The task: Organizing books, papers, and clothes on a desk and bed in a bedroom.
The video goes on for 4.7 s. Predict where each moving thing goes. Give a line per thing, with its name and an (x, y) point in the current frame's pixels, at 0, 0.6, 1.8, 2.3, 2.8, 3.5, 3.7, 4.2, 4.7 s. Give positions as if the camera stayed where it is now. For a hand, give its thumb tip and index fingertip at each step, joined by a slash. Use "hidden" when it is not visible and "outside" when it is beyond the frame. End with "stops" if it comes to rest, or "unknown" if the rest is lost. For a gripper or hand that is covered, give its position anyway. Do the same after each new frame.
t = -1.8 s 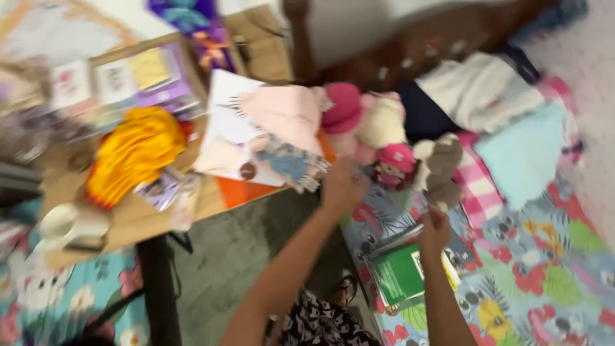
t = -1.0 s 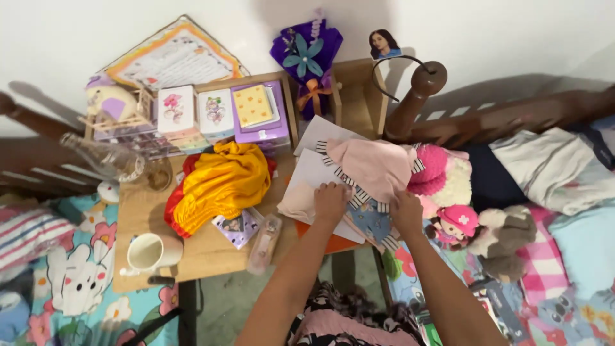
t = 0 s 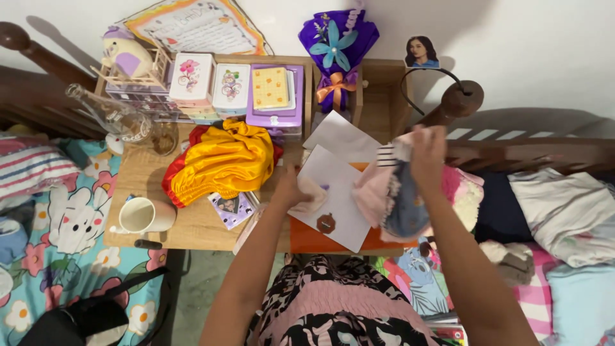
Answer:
pink and blue cloth with striped tabs: (394, 190) (398, 185) (398, 185) (398, 185) (398, 185) (382, 173) (389, 180) stops
small pale pink cloth: (309, 195) (306, 193) (321, 193) outside outside hidden hidden hidden hidden
yellow and red garment: (221, 161) (221, 161) (313, 122) outside outside hidden hidden hidden hidden
purple pen: (325, 186) (325, 186) (325, 186) (325, 186) (325, 186) (309, 178) (306, 177) (305, 179) (271, 131)
left hand: (313, 201)/(295, 168) (303, 195)/(298, 184) (303, 165)/(316, 146) outside outside (319, 195)/(321, 185) (292, 184)/(296, 175) (290, 186)/(298, 177) (267, 145)/(267, 134)
right hand: (418, 129)/(423, 136) (319, 197)/(312, 176) (310, 158)/(335, 118) outside outside (379, 219)/(384, 203) (320, 197)/(317, 187) (309, 183)/(311, 176) (280, 121)/(277, 121)

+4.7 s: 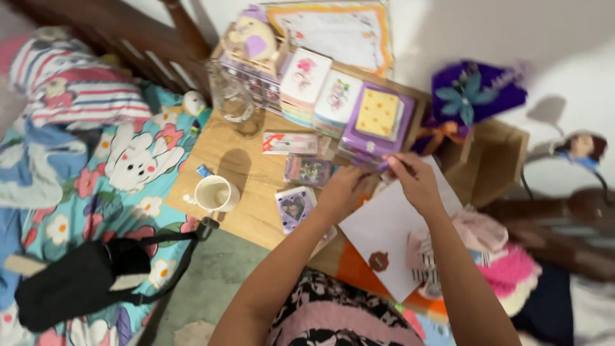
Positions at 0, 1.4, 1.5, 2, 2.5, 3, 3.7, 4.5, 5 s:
purple pen: (381, 168) (344, 97) stops
clear case of cards: (309, 170) (317, 160) (318, 163) (317, 172) (319, 180) (322, 170) (335, 172) (344, 172) (348, 162)
purple photo card with heart: (296, 208) (296, 208) (296, 208) (301, 210) (297, 185) (307, 179) (318, 177) (328, 189) hidden
red and white stationery packet: (290, 143) (290, 143) (290, 143) (290, 143) (290, 143) (290, 143) (303, 146) (315, 165) (327, 148)
left hand: (369, 180)/(373, 169) (333, 120)/(325, 115) (325, 120)/(320, 113) (299, 216)/(292, 188) (301, 180)/(302, 176) (310, 159)/(308, 156) (297, 175)/(285, 148) (321, 178)/(310, 159) (332, 164)/(317, 146)
right hand: (393, 161)/(386, 158) (318, 174)/(324, 149) (319, 179)/(326, 151) (321, 179)/(332, 168) (326, 184)/(329, 182) (324, 171)/(330, 170) (336, 175)/(342, 173) (348, 175)/(345, 172) (336, 171)/(343, 165)

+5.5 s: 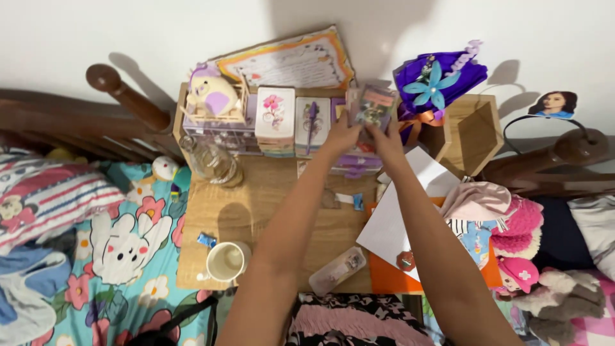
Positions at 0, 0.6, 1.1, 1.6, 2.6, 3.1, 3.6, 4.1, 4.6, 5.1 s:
pink and blue cloth with striped tabs: (476, 216) (476, 216) (476, 216) (487, 231) (529, 216) (331, 219) (275, 223) (269, 212) stops
clear case of cards: (373, 109) (356, 108) (365, 112) stops
small orange sticker sheet: (304, 170) (304, 170) (304, 170) (304, 170) (304, 170) (304, 170) (304, 170) (315, 176) stops
left hand: (360, 127)/(346, 112) (352, 130)/(336, 114) (396, 192)/(400, 180) (479, 225)/(465, 200) (423, 198)/(430, 183) (291, 202)/(290, 191) (321, 198)/(315, 180) (317, 183)/(291, 169) (312, 184)/(305, 164) (316, 183)/(310, 168)
right hand: (369, 123)/(374, 117) (368, 115)/(376, 102) (468, 178)/(463, 162) (504, 216)/(505, 197) (607, 211)/(598, 181) (368, 194)/(351, 198) (327, 214)/(329, 196) (321, 214)/(340, 186) (326, 187)/(349, 178) (317, 181)/(323, 186)

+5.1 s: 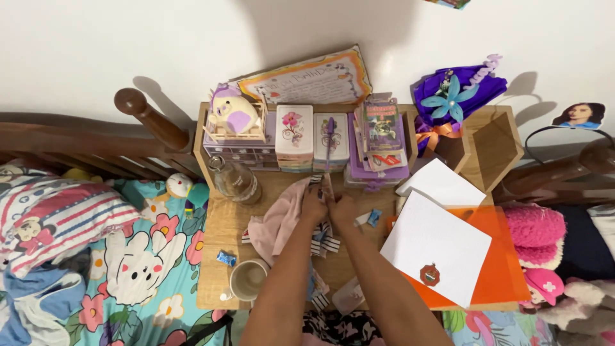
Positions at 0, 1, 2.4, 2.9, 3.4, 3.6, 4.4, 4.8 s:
small orange sticker sheet: (327, 186) (441, 224) (378, 177) (375, 188) (374, 195) (374, 193) hidden hidden
small purple organizer drawer: (375, 183) (380, 184) (354, 188) (357, 191) (362, 198) (369, 197) (364, 183) (363, 184)
left hand: (326, 197)/(320, 181) (381, 179)/(376, 178) (359, 198)/(348, 198) (361, 200)/(353, 201) (366, 202)/(362, 202) (370, 218)/(360, 205) (348, 183)/(341, 164) (345, 198)/(340, 189)
right hand: (328, 194)/(334, 199) (443, 233)/(441, 235) (382, 188)/(385, 190) (371, 188)/(373, 194) (383, 211)/(380, 197) (388, 224)/(377, 205) (381, 187)/(388, 171) (372, 209)/(375, 205)

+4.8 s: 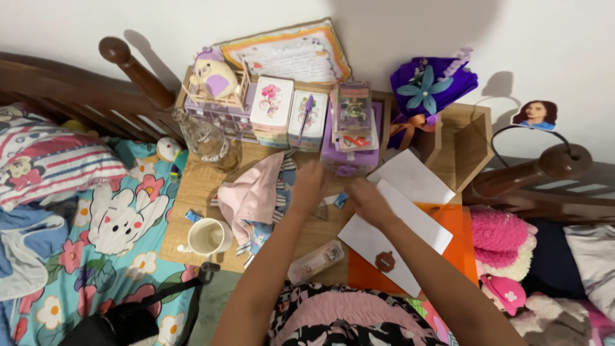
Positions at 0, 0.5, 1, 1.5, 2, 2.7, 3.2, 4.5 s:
small white paper strip: (330, 200) (330, 200) (320, 189) (322, 198) (321, 192) (295, 176) hidden (217, 181)
blue candy wrapper: (341, 200) (338, 202) hidden hidden hidden hidden hidden (228, 176)
left hand: (326, 179)/(323, 169) (315, 211)/(315, 191) (309, 198)/(301, 177) (307, 207)/(299, 179) (325, 196)/(322, 185) (304, 179)/(305, 179) (306, 184)/(305, 181) (299, 209)/(302, 196)
right hand: (351, 192)/(354, 188) (341, 202)/(336, 195) (335, 190)/(332, 184) (335, 203)/(336, 194) (331, 205)/(337, 199) (305, 186)/(305, 162) (298, 193)/(317, 159) (297, 200)/(304, 188)

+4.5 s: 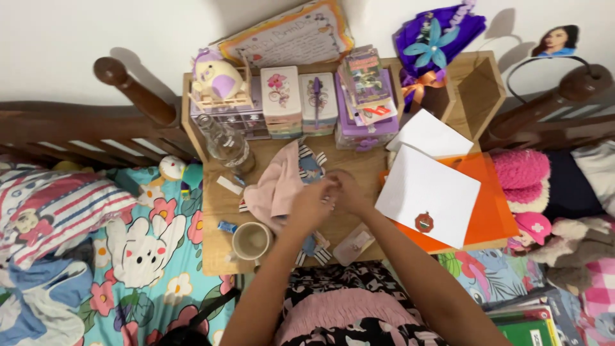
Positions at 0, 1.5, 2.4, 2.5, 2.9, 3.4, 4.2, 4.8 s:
small round brown ornament: (424, 222) (437, 93) (342, 129) (339, 123) (342, 111) stops
large white paper sheet: (429, 196) (429, 196) (429, 196) (429, 196) (429, 196) (439, 214) (484, 205) (468, 218)
orange plastic folder: (473, 207) (473, 207) (473, 207) (473, 207) (473, 207) (473, 207) (489, 243) (524, 248)
left hand: (336, 198)/(335, 184) (378, 127)/(358, 125) (331, 139)/(330, 128) (336, 139)/(332, 129) (340, 144)/(339, 127) (397, 208)/(385, 195) (401, 197)/(384, 187) (434, 196)/(422, 188)
right hand: (325, 190)/(328, 177) (431, 93)/(422, 92) (346, 131)/(341, 126) (343, 125)/(339, 121) (346, 137)/(342, 130) (440, 187)/(443, 178) (477, 168)/(469, 161) (447, 181)/(442, 171)

